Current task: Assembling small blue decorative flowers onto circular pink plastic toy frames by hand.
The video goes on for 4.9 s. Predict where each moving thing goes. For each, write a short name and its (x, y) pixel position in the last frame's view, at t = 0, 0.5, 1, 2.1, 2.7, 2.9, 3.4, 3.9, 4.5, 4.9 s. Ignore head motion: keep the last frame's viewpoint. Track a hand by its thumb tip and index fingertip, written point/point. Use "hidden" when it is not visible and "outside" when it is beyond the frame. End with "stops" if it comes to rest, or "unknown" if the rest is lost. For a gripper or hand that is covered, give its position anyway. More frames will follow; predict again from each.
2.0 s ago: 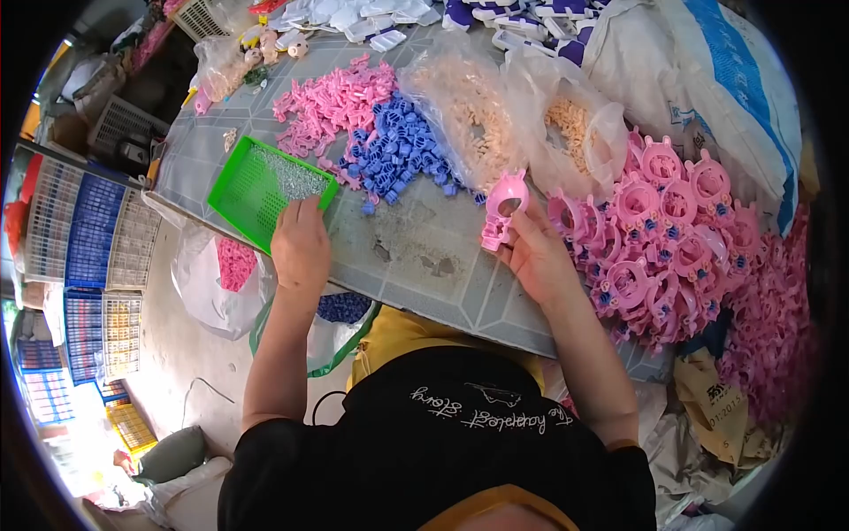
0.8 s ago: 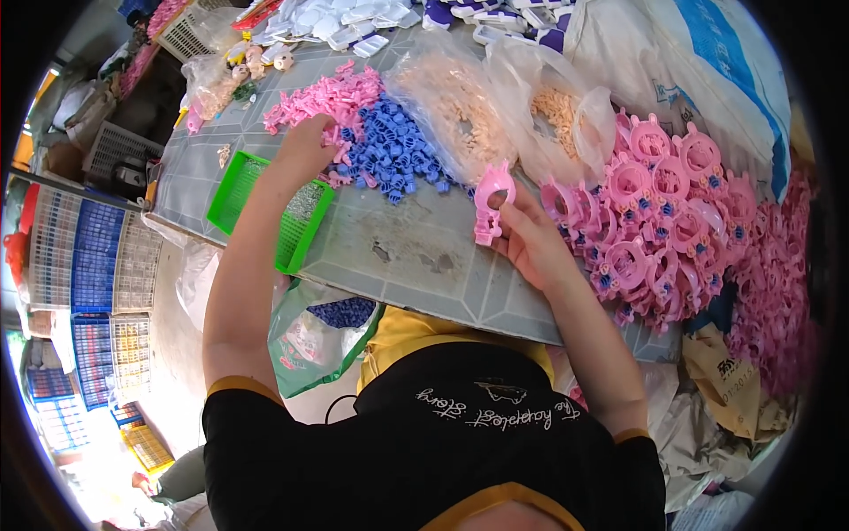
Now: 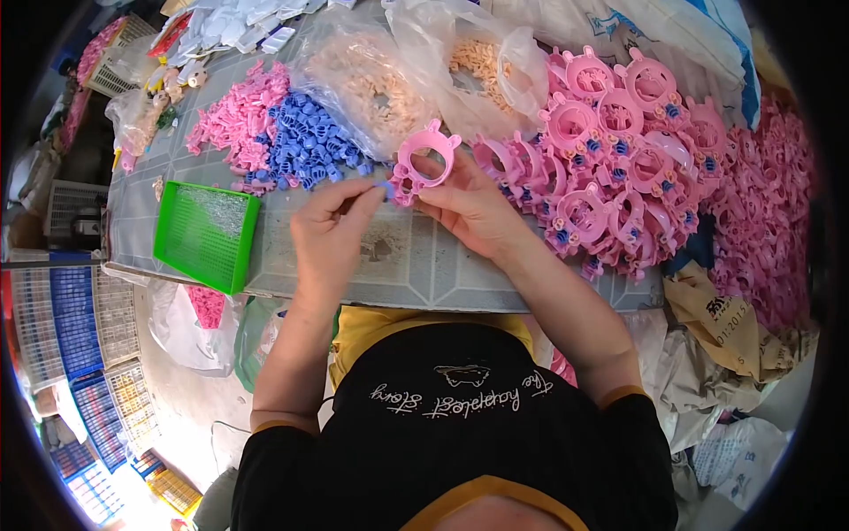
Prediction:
pink ring-shaped toy frame with ears: (423, 165) (412, 171) (423, 163) (424, 147) (407, 162) (406, 164) (405, 164) (404, 167) (406, 164) (392, 194)
small blue plastic decoration: (387, 190) (408, 199) (425, 187) (422, 169) (414, 187) (413, 190) (412, 190) (413, 194) (411, 193) (401, 208)
tiny beige plastic piece: hidden hidden hidden (388, 165) (375, 177) (385, 182) (398, 187) (399, 189) (406, 184) hidden
left hand: (375, 195)/(371, 186) (389, 185)/(368, 162) (368, 80)/(368, 80) (380, 182)/(380, 161) (368, 189)/(373, 173) (374, 189)/(376, 171) (393, 200)/(392, 183) (390, 198)/(390, 183) (393, 194)/(397, 176) (451, 67)/(459, 62)
right hand: (423, 188)/(418, 142) (414, 202)/(408, 147) (435, 170)/(417, 150) (442, 156)/(421, 131) (433, 168)/(405, 147) (431, 172)/(404, 148) (426, 178)/(406, 147) (424, 183)/(404, 152) (421, 182)/(406, 150) (405, 186)/(387, 180)

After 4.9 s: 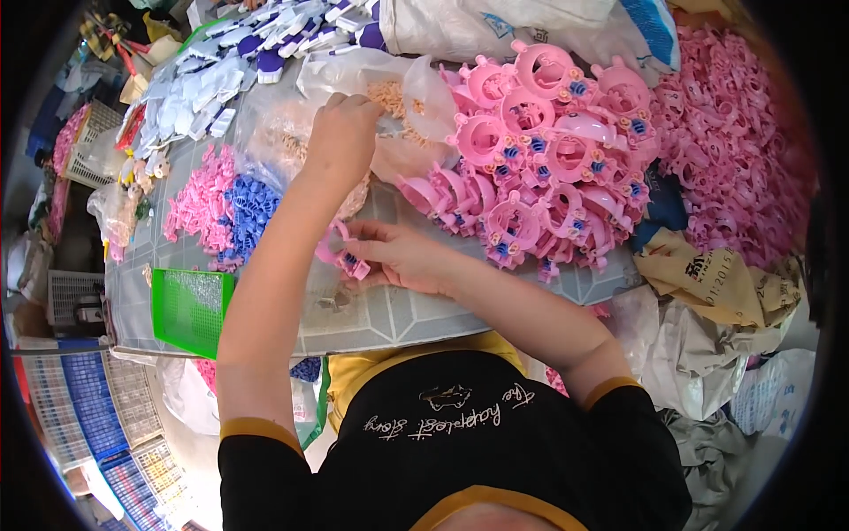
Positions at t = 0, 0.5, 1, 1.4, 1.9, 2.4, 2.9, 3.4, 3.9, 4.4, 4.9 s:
pink ring-shaped toy frame with ears: (340, 250) (337, 248) (345, 239) (337, 232) (342, 248) (349, 255) (354, 261) (347, 267) (351, 248) (347, 238) (340, 311)
tiny beige plastic piece: hidden (393, 116) (357, 174) (336, 240) (343, 241) (345, 244) (347, 249) hidden hidden hidden hidden
small pink plastic lever: hidden hidden hidden hidden hidden hidden hidden hidden hidden (240, 261) (316, 277)
left hand: (367, 118)/(375, 110) (386, 122)/(388, 118) (354, 182)/(354, 168) (324, 242)/(322, 229) (331, 251)/(332, 239) (332, 257)/(335, 245) (340, 264)/(338, 251) (335, 269)/(337, 254) (252, 259)/(252, 251) (251, 248)/(243, 244) (315, 285)/(314, 269)
right hand: (347, 240)/(334, 238) (343, 243)/(335, 244) (356, 232)/(339, 228) (364, 226)/(340, 226) (363, 227)/(336, 240) (363, 224)/(338, 246) (364, 228)/(340, 251) (357, 245)/(335, 255) (356, 267)/(351, 248) (352, 256)/(345, 238) (360, 303)/(346, 291)

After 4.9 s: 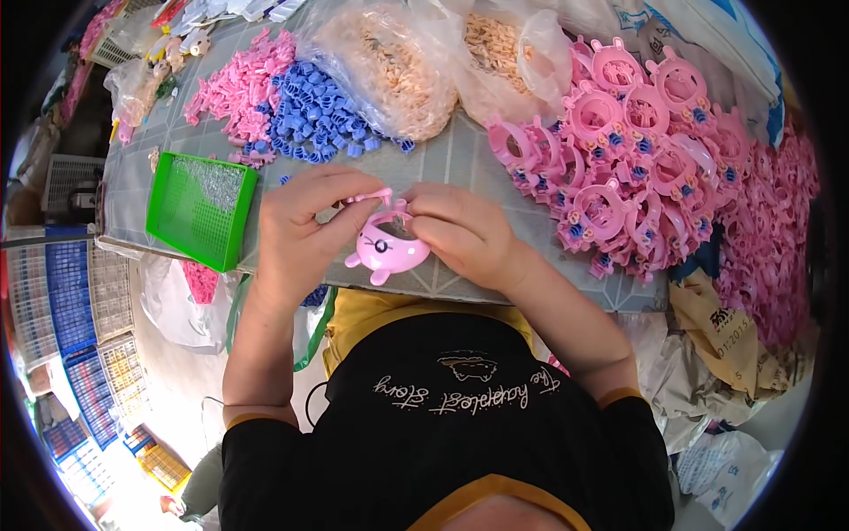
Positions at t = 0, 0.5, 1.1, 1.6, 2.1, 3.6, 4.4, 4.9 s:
pink ring-shaped toy frame with ears: (390, 244) (383, 258) (391, 201) (392, 181) (407, 163) (392, 213) (443, 138) (595, 151)
small blue plastic decoration: hidden hidden hidden (410, 204) (423, 186) hidden hidden hidden
small pink plastic lever: (373, 196) (394, 208) hidden hidden hidden hidden hidden hidden
small pink plastic lever: hidden hidden hidden hidden hidden (392, 186) (477, 120) hidden
left hand: (368, 206)/(375, 187) (374, 214)/(383, 197) (289, 155)/(293, 142) (264, 155)/(262, 136) (278, 188)/(280, 172) (380, 208)/(392, 188) (341, 181)/(335, 152) (390, 202)/(393, 191)
right hand: (414, 240)/(407, 223) (412, 255)/(400, 241) (408, 216)/(405, 181) (411, 198)/(406, 168) (431, 181)/(424, 151) (412, 233)/(394, 219) (487, 193)/(482, 156) (623, 164)/(636, 143)

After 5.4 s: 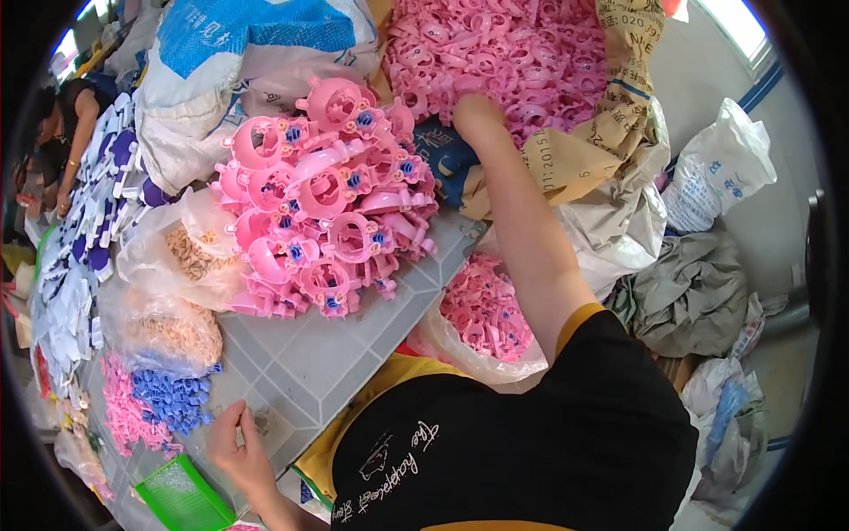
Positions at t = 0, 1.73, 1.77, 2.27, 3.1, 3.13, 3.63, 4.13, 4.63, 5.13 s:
pink ring-shaped toy frame with ears: hidden (220, 368) (221, 366) (225, 384) (217, 331) (216, 330) (213, 331) (208, 343) stops
small blue plastic decoration: hidden hidden hidden (243, 391) (232, 346) (232, 344) (228, 348) (226, 360) stops
tiny beige plastic piece: hidden hidden hidden hidden hidden hidden (194, 363) (212, 363) (214, 367) (216, 359)
left hand: (242, 413)/(237, 405) (204, 406)/(199, 400) (206, 407)/(201, 402) (241, 412)/(234, 399) (172, 326)/(167, 316) (173, 326)/(167, 317) (198, 365)/(189, 357) (213, 371)/(203, 368) (217, 372)/(208, 366) (215, 368)/(209, 360)
right hand: (463, 108)/(466, 107) (233, 365)/(222, 366) (233, 362)/(223, 364) (238, 372)/(228, 376) (233, 331)/(219, 321) (233, 331)/(219, 321) (232, 336)/(216, 323) (232, 354)/(216, 338) stops

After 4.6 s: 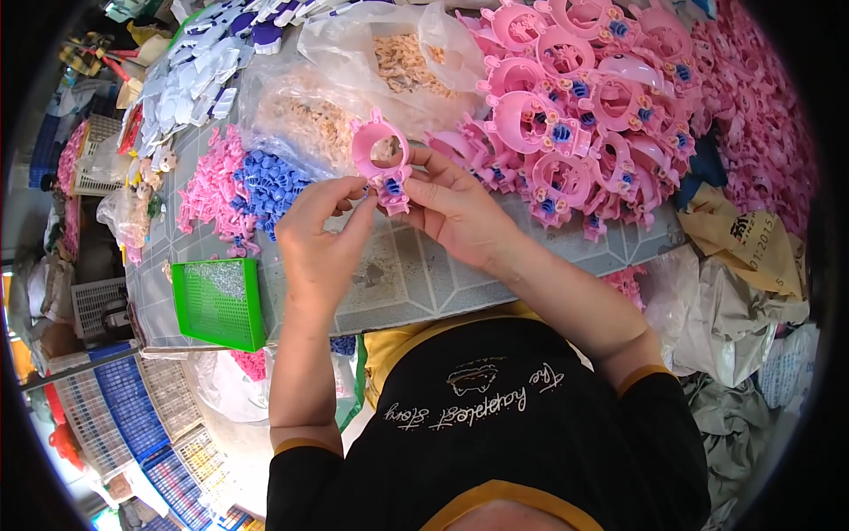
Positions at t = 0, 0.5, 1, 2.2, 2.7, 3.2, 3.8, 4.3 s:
pink ring-shaped toy frame with ears: (382, 159) (384, 160) (376, 199) (368, 183) (380, 208) (385, 211) (383, 213) (374, 218)
small blue plastic decoration: (391, 187) (393, 189) (387, 209) (383, 201) (384, 210) (387, 212) (390, 214) (387, 231)
left hand: (370, 197)/(363, 184) (370, 192)/(369, 179) (387, 76)/(395, 65) (358, 196)/(359, 179) (361, 199)/(364, 184) (368, 205)/(371, 192) (363, 213)/(363, 198) (368, 224)/(367, 206)
right hand: (405, 184)/(391, 154) (404, 186)/(390, 159) (392, 193)/(379, 187) (401, 178)/(373, 176) (401, 178)/(370, 199) (402, 178)/(375, 206) (404, 180)/(372, 206) (393, 208)/(372, 206)

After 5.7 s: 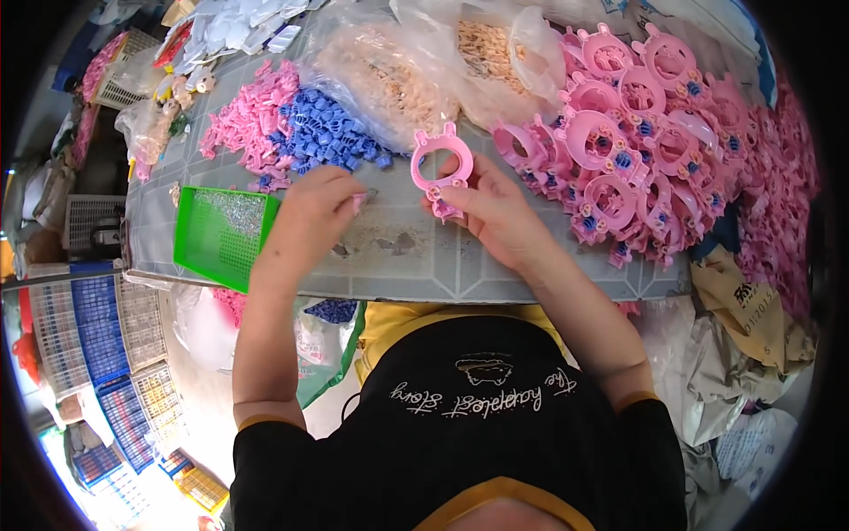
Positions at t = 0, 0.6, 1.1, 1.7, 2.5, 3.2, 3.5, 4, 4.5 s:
pink ring-shaped toy frame with ears: (442, 170) (435, 185) (412, 262) (407, 269) (424, 189) (405, 231) (408, 232) (418, 228) (480, 188)
small pink plastic lever: (358, 200) (373, 187) (396, 217) (412, 220) hidden hidden hidden hidden hidden
small pink plastic lever: hidden hidden hidden hidden (287, 161) (391, 201) (412, 205) (417, 205) (496, 177)
left hand: (345, 196)/(352, 183) (376, 190)/(368, 184) (393, 226)/(398, 205) (398, 230)/(403, 213) (287, 159)/(279, 155) (385, 209)/(382, 191) (396, 217)/(404, 203) (406, 220)/(412, 206) (389, 203)/(385, 183)
right hand: (445, 187)/(437, 166) (431, 217)/(435, 178) (433, 255)/(430, 245) (428, 266)/(419, 253) (439, 212)/(431, 171) (439, 237)/(420, 225) (437, 242)/(415, 231) (436, 247)/(418, 233) (496, 217)/(494, 195)

